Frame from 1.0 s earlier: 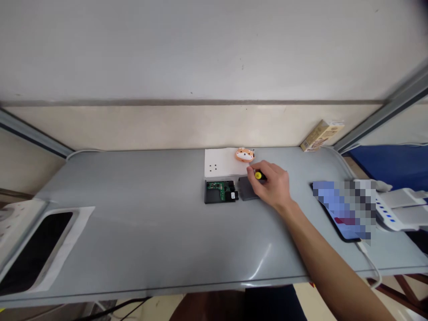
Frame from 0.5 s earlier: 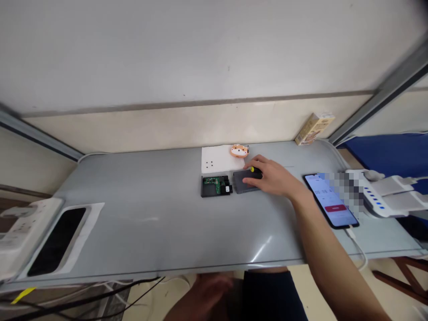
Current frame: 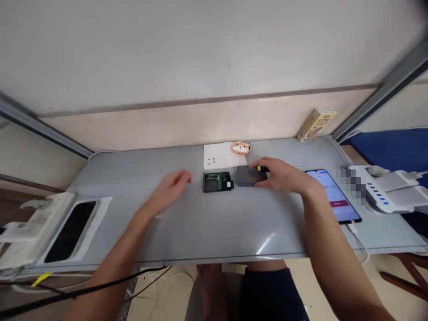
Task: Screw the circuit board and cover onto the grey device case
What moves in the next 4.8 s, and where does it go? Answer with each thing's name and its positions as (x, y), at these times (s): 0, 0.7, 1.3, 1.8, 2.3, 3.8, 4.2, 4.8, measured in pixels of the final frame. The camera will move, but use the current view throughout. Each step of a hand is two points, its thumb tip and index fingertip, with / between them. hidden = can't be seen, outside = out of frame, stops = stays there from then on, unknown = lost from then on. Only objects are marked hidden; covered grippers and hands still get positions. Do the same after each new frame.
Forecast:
black and yellow screwdriver: (259, 169) (229, 182) (249, 159) (232, 158) (235, 156) (254, 155) (258, 160) (256, 162)
grey device cover: (251, 176) (220, 181) (222, 183) (222, 182) (219, 175) (219, 175) (223, 176) (224, 178)
small black screw: (214, 158) (214, 158) (214, 158) (214, 158) (214, 160) (228, 166) hidden hidden
left hand: (191, 175)/(190, 185) (205, 180)/(202, 192) (215, 197)/(213, 180) (206, 179)/(211, 181) (201, 174)/(208, 183) (212, 184)/(209, 165) (227, 180)/(232, 177) (225, 182)/(230, 176)
right hand: (257, 183)/(250, 170) (227, 192)/(220, 182) (268, 142)/(255, 152) (241, 152)/(236, 156) (248, 148)/(240, 154) (273, 139)/(263, 148) (272, 141)/(265, 151) (267, 144)/(261, 153)

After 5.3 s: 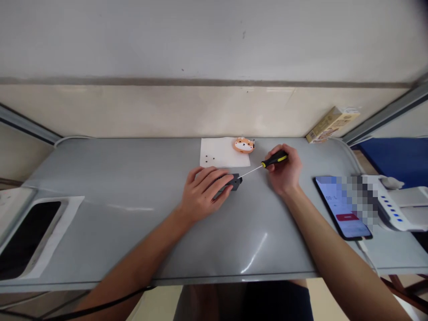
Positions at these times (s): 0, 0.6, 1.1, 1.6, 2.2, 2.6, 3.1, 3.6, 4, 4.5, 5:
black and yellow screwdriver: (265, 164) (261, 166) (261, 165) (262, 167) (261, 165) (263, 164) (263, 165) (265, 163) (241, 157) (245, 158) (239, 171)
small black screw: (213, 159) (213, 159) (213, 159) (213, 159) (213, 159) (213, 159) (213, 159) (213, 159) (213, 159) (215, 158) (211, 183)
left hand: (226, 187)/(233, 179) (229, 186)/(234, 179) (231, 186)/(234, 180) (232, 187)/(236, 178) (233, 186)/(236, 178) (233, 186)/(235, 181) (231, 185)/(237, 181) (229, 185)/(235, 185) (227, 189)/(238, 184) (195, 176)/(203, 173) (202, 176)/(203, 175)
right hand: (283, 144)/(275, 155) (279, 147)/(271, 157) (277, 147)/(270, 156) (277, 147)/(270, 157) (277, 144)/(270, 156) (279, 145)/(272, 155) (280, 144)/(272, 155) (283, 143)/(275, 154) (255, 153)/(246, 153) (264, 149)/(253, 153) (257, 155)/(247, 163)

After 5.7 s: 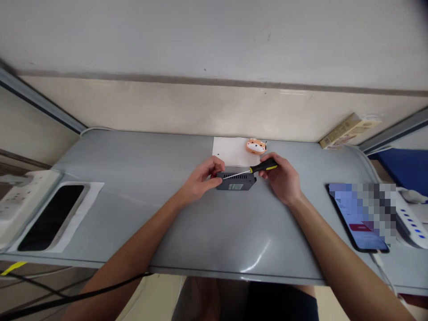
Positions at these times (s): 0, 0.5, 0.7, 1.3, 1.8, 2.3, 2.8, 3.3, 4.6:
black and yellow screwdriver: (253, 169) (251, 157) (246, 159) (255, 152) (267, 152) (269, 158) (258, 167) (259, 165) (246, 160)
grey device cover: (235, 177) (236, 178) (236, 178) (239, 185) (242, 187) (241, 187) (239, 181) stops
small black screw: (219, 155) (219, 155) (219, 155) (227, 149) (235, 149) (236, 162) (226, 175) hidden hidden
left hand: (222, 180)/(222, 174) (222, 183)/(221, 176) (223, 190)/(225, 175) (229, 177)/(228, 177) (232, 211)/(241, 173) (227, 184)/(232, 176) (217, 165)/(224, 167) (217, 178)/(228, 174) (222, 185)/(236, 180)
right hand: (273, 154)/(263, 162) (264, 154)/(256, 154) (255, 161)/(247, 156) (277, 148)/(264, 149) (289, 145)/(275, 147) (291, 147)/(282, 152) (280, 152)/(272, 158) (280, 151)/(270, 158) (258, 159)/(250, 158)

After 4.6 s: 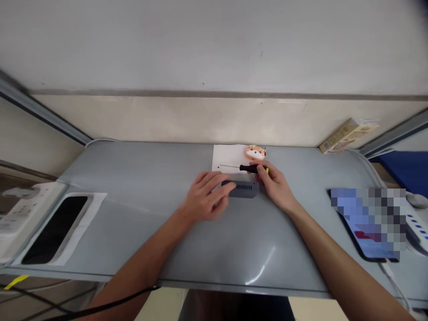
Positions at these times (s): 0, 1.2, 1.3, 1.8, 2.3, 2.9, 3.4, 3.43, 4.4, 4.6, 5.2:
black and yellow screwdriver: (246, 168) (267, 171) (267, 171) (268, 171) (269, 172) (284, 161) (299, 192) (297, 196) (260, 207) (251, 210) (260, 203)
grey device cover: (239, 189) (232, 186) (232, 186) (232, 185) (232, 186) (234, 188) (237, 186) (236, 186) (237, 188) stops
left hand: (222, 194)/(236, 189) (229, 188)/(238, 179) (229, 188)/(238, 176) (230, 187)/(238, 173) (229, 187)/(240, 178) (230, 194)/(240, 179) (232, 184)/(230, 176) (232, 183)/(229, 176) (229, 181)/(232, 177) stops
right hand: (258, 167)/(250, 166) (288, 161)/(281, 166) (288, 161)/(281, 166) (289, 161)/(283, 165) (289, 161)/(281, 165) (305, 152)/(299, 155) (319, 171)/(304, 185) (316, 174)/(301, 189) (272, 200)/(259, 208) (261, 204)/(251, 209) (284, 190)/(267, 200)

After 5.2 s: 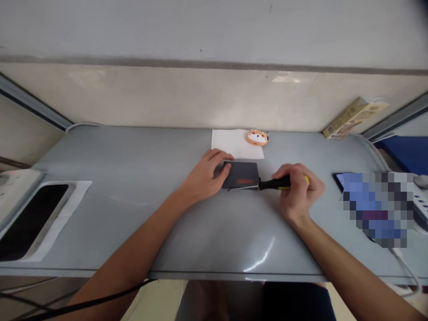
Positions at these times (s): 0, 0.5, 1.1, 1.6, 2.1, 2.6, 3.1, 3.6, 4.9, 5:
black and yellow screwdriver: (266, 185) (271, 164) (273, 160) (263, 155) (267, 155) (285, 146) (272, 162) (279, 164) (271, 175) (271, 176)
grey device cover: (240, 175) (238, 175) (239, 176) (239, 176) (239, 176) (239, 178) (226, 187) (225, 186) (230, 188) (230, 188)
grey case base with circuit board: (241, 177) (239, 177) (240, 178) (240, 178) (240, 178) (240, 180) (226, 190) (225, 189) (228, 192) (228, 192)
left hand: (228, 165)/(234, 162) (229, 165)/(231, 169) (218, 150)/(218, 150) (226, 154)/(227, 159) (220, 153)/(222, 152) (236, 183)/(232, 173) (223, 163)/(226, 164) (210, 154)/(212, 155) (242, 176)/(247, 178) (242, 177)/(247, 178)
right hand: (294, 168)/(274, 181) (299, 150)/(283, 159) (299, 147)/(284, 155) (289, 146)/(273, 152) (294, 146)/(278, 153) (311, 124)/(293, 139) (288, 143)/(275, 159) (294, 140)/(283, 159) (279, 149)/(273, 169) (278, 150)/(273, 168)

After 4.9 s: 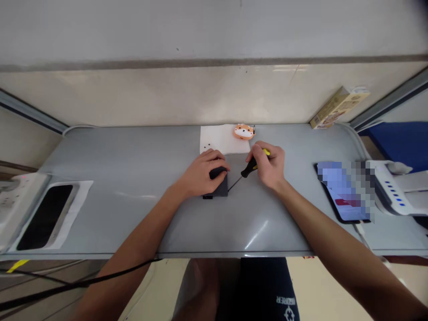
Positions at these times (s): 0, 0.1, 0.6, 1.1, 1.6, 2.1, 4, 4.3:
black and yellow screwdriver: (247, 170) (248, 171) (253, 166) (261, 149) (261, 149) (262, 161) (235, 151) (251, 159)
grey device cover: (217, 182) (217, 182) (217, 182) (215, 180) (214, 180) (223, 181) (224, 176) (224, 177)
grey case base with circuit board: (215, 185) (215, 186) (215, 185) (215, 182) (213, 183) (222, 183) stops
left hand: (225, 172)/(230, 172) (225, 172)/(230, 172) (230, 179)/(230, 173) (219, 159)/(221, 161) (207, 151)/(209, 149) (231, 175)/(233, 177) (230, 185)/(234, 167) (230, 184)/(232, 170)
right hand: (254, 146)/(250, 164) (254, 147)/(250, 164) (263, 139)/(257, 157) (283, 128)/(268, 141) (283, 129)/(269, 141) (275, 137)/(267, 152) (256, 130)/(230, 131) (288, 119)/(272, 139)

